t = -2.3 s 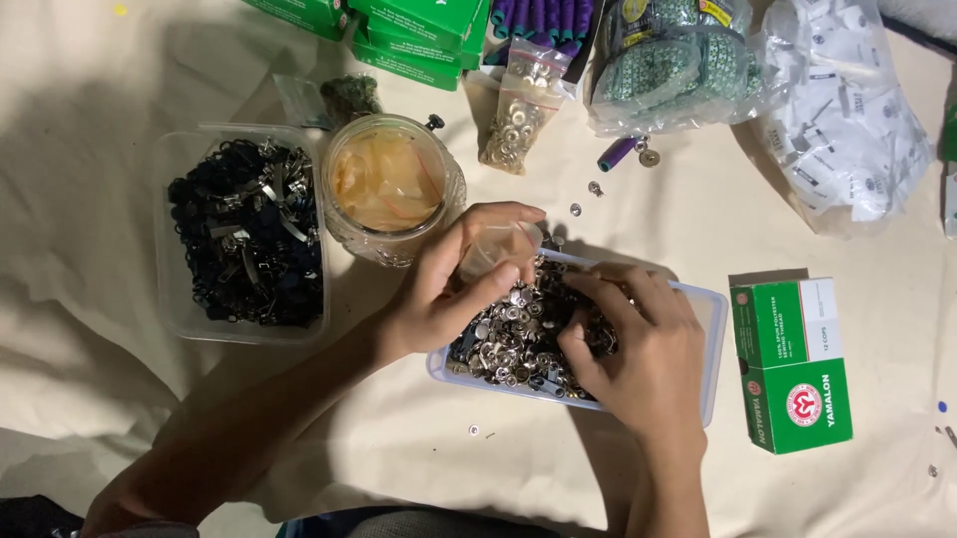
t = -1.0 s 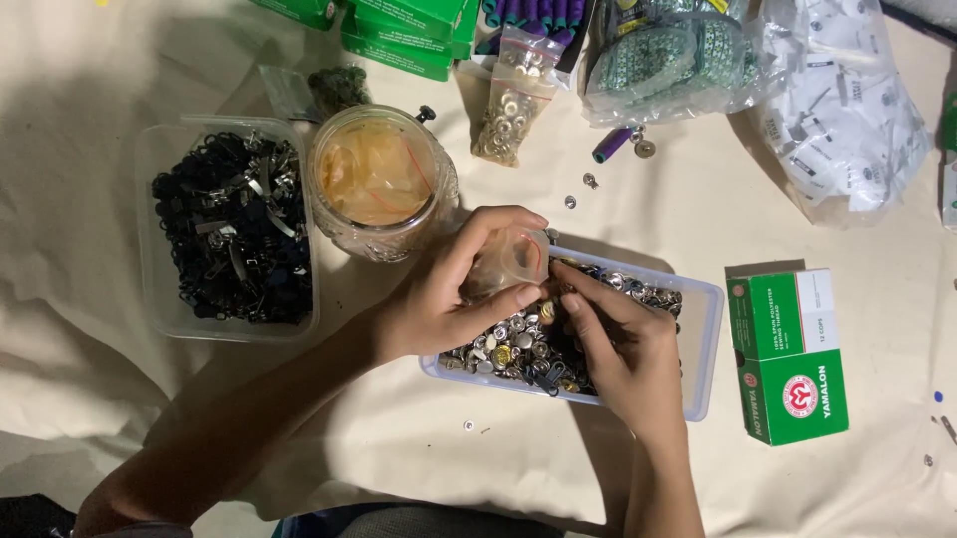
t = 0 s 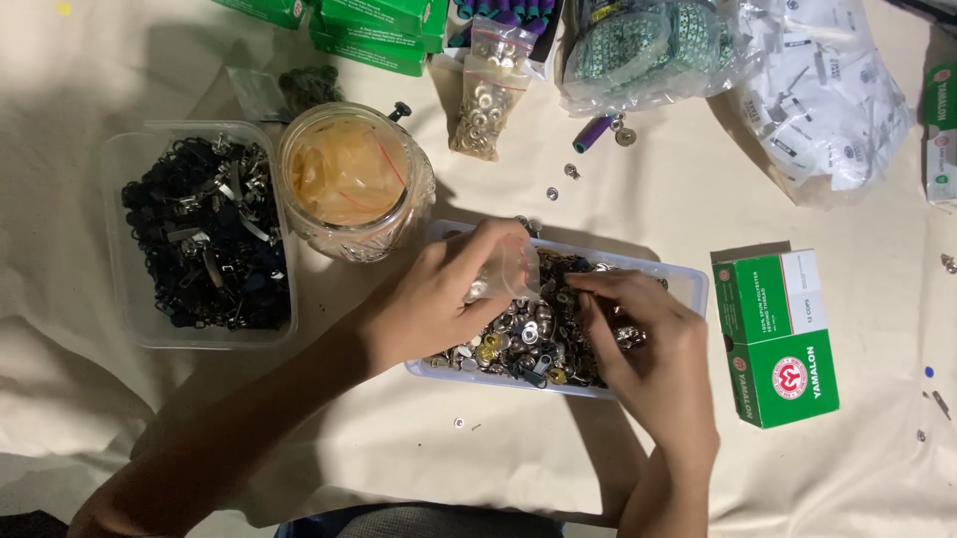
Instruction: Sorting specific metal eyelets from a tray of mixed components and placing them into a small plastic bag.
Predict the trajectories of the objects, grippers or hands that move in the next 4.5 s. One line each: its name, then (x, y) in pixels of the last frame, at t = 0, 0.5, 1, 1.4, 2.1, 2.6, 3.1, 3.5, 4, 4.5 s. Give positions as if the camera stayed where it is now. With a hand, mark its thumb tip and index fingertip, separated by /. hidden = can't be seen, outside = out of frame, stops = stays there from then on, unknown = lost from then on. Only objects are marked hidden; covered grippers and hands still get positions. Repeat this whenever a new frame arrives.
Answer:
small clear zip bag: (505, 271) (507, 304) (493, 298) (488, 309) (497, 314) (493, 312) (472, 279) (465, 263) (449, 257) (461, 258)
left hand: (514, 288)/(520, 245) (530, 331)/(546, 283) (534, 327)/(534, 285) (524, 322)/(532, 297) (527, 332)/(529, 299) (515, 312)/(520, 302) (517, 305)/(509, 273) (487, 263)/(490, 226) (468, 250)/(483, 237) (480, 279)/(490, 218)
right hand: (587, 303)/(571, 284) (545, 334)/(545, 300) (542, 316)/(536, 295) (538, 309)/(533, 292) (556, 310)/(562, 304) (586, 289)/(572, 287) (554, 307)/(542, 285) (553, 311)/(546, 291) (498, 326)/(498, 307) (534, 321)/(524, 304)

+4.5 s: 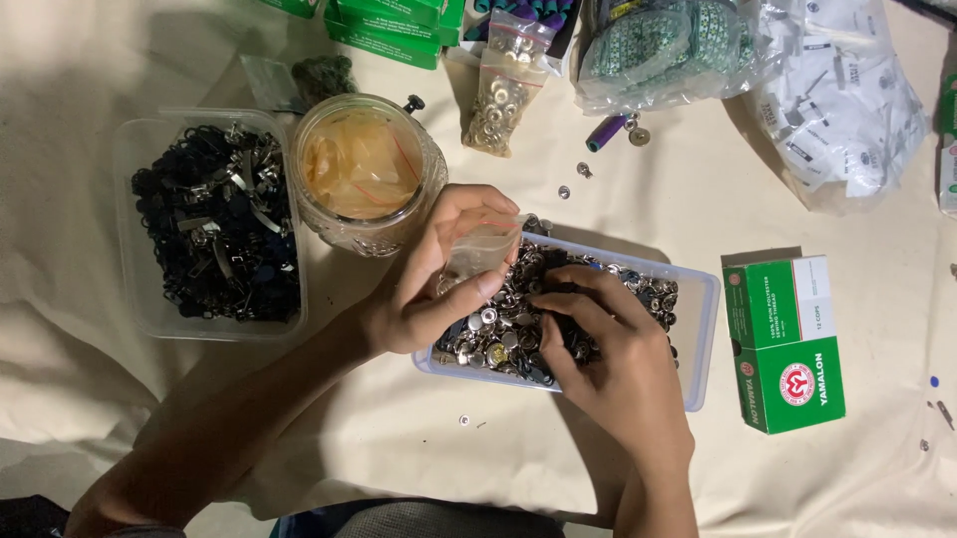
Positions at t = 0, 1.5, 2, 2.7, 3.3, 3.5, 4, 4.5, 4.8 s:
small clear zip bag: (478, 254) (511, 263) (522, 288) (511, 252) (503, 269) (509, 273) (508, 286) stops
silver metal eyelet: hidden hidden hidden hidden hidden (552, 292) (539, 303) (531, 304) (530, 305)
left hand: (497, 277)/(509, 214) (523, 279)/(545, 227) (546, 326)/(561, 241) (508, 260)/(534, 223) (530, 300)/(544, 225) (536, 307)/(550, 252) (535, 309)/(556, 270) (531, 310)/(553, 280) (525, 309)/(548, 284)
right hand: (547, 320)/(538, 302) (545, 290)/(546, 266) (615, 282)/(606, 276) (514, 325)/(514, 295) (530, 306)/(533, 286) (538, 296)/(548, 281) (533, 302)/(556, 290) (531, 301)/(554, 297) (532, 303)/(552, 300)

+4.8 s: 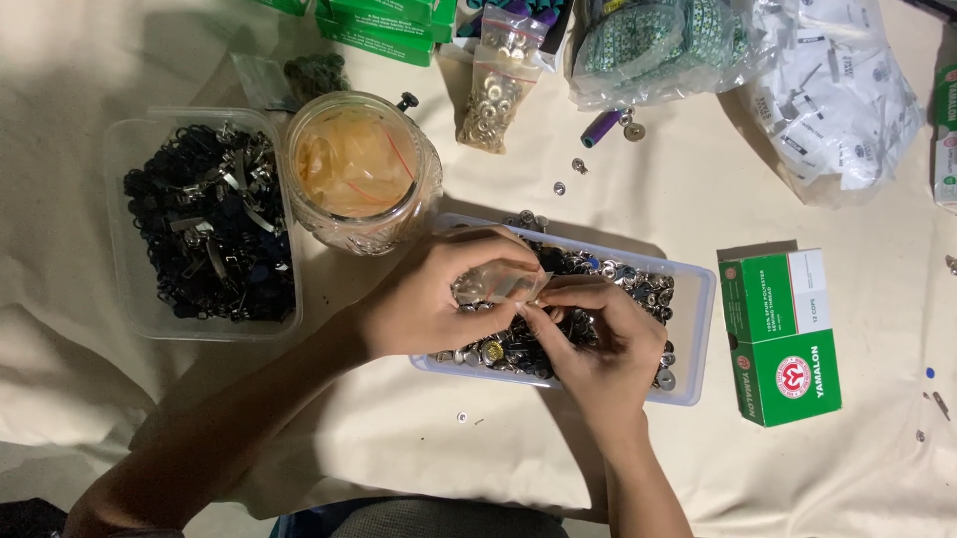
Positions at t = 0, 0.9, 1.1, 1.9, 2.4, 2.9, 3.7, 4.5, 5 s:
small clear zip bag: (499, 284) (455, 245) (462, 249) (478, 246) (471, 239) (482, 267) (474, 248) (484, 274) (487, 291)
left hand: (518, 308)/(541, 282) (477, 251)/(502, 215) (445, 254)/(499, 186) (484, 257)/(497, 198) (469, 249)/(489, 183) (521, 285)/(533, 238) (507, 261)/(516, 224) (526, 294)/(532, 252) (528, 299)/(534, 261)
right hand: (526, 301)/(546, 297) (509, 297)/(513, 281) (518, 295)/(523, 280) (530, 301)/(532, 278) (553, 289)/(553, 292) (556, 285)/(564, 270) (537, 273)/(539, 247) (543, 290)/(538, 269) (544, 288)/(534, 266)

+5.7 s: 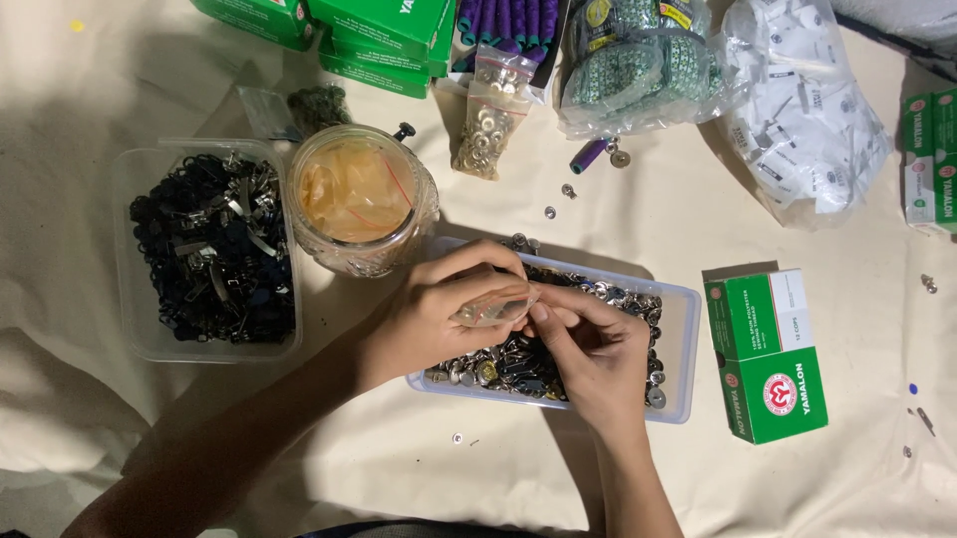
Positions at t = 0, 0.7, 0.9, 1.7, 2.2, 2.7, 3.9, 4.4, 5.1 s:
silver metal eyelet: (534, 300) (540, 312) (543, 320) (537, 334) (579, 306) hidden hidden hidden hidden
silver metal eyelet: hidden hidden hidden hidden hidden hidden (533, 302) (535, 303) (546, 316)
left hand: (523, 316)/(532, 292) (516, 314)/(532, 298) (518, 319)/(534, 305) (518, 306)/(515, 275) (531, 335)/(533, 294) (521, 331)/(518, 276) (519, 319)/(533, 285) (519, 315)/(534, 280) (527, 336)/(530, 295)
right hand: (534, 306)/(529, 281) (529, 322)/(541, 308) (526, 321)/(539, 312) (545, 347)/(534, 333) (589, 310)/(593, 307) (564, 327)/(564, 296) (528, 310)/(542, 294) (533, 309)/(541, 292) (556, 319)/(555, 313)

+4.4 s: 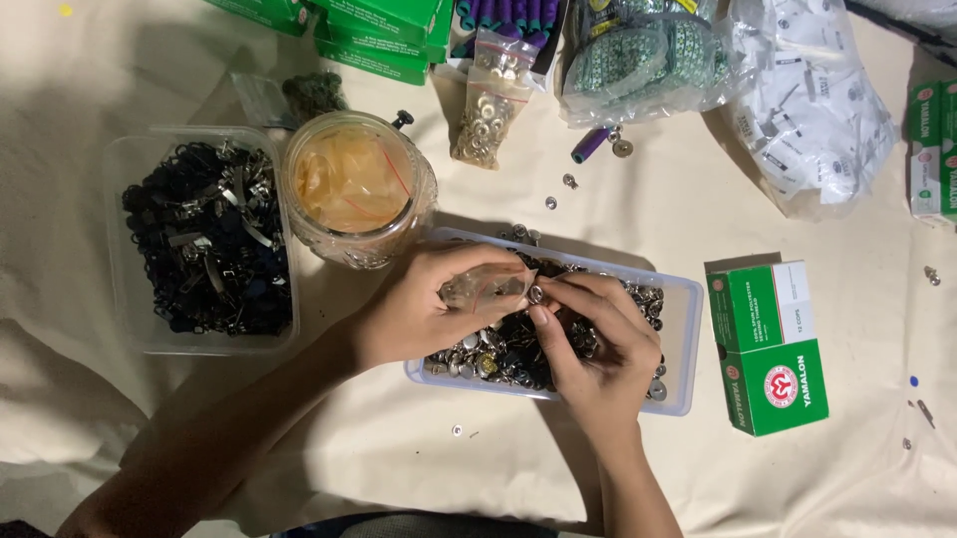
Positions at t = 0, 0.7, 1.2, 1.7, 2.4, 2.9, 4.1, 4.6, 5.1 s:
small clear zip bag: (486, 288) (497, 307) (453, 253) (468, 253) (478, 285) (454, 263) (456, 253) (501, 289) (487, 271)
left hand: (519, 307)/(534, 272) (527, 329)/(530, 287) (472, 259)/(501, 225) (469, 258)/(501, 206) (504, 300)/(501, 235) (494, 279)/(494, 256) (447, 262)/(491, 211) (520, 316)/(543, 257) (476, 276)/(525, 252)
right hand: (534, 301)/(542, 284) (556, 312)/(556, 305) (497, 319)/(501, 289) (530, 303)/(516, 283) (477, 343)/(485, 314) (505, 315)/(497, 302) (457, 357)/(454, 340) (591, 309)/(602, 309) (528, 320)/(525, 306)

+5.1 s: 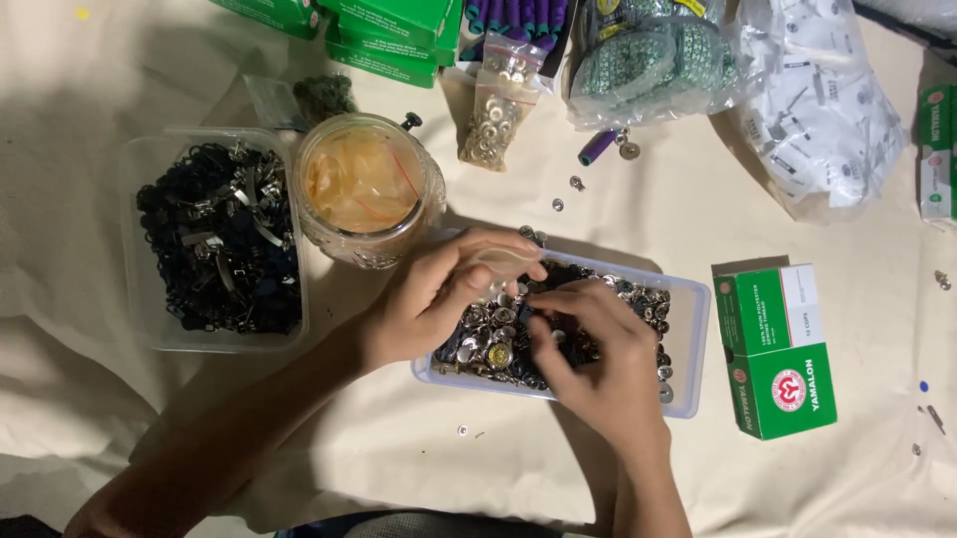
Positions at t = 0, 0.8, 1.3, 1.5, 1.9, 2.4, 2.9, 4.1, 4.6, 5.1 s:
small clear zip bag: (495, 271) (500, 256) (508, 262) (505, 265) (510, 272) (511, 275) (506, 286) (521, 276) (516, 288) (518, 296)
left hand: (484, 275)/(533, 251) (495, 260)/(519, 224) (499, 270)/(526, 236) (497, 270)/(525, 237) (502, 280)/(532, 246) (507, 293)/(532, 246) (516, 303)/(545, 255) (513, 279)/(548, 238) (518, 299)/(549, 276) (536, 326)/(535, 276)
right hand: (535, 319)/(531, 306) (589, 304)/(588, 299) (589, 323)/(578, 298) (601, 342)/(552, 307) (582, 334)/(579, 305) (574, 321)/(550, 298) (548, 332)/(543, 300) (550, 312)/(555, 293) (565, 306)/(564, 294) (556, 312)/(556, 304)

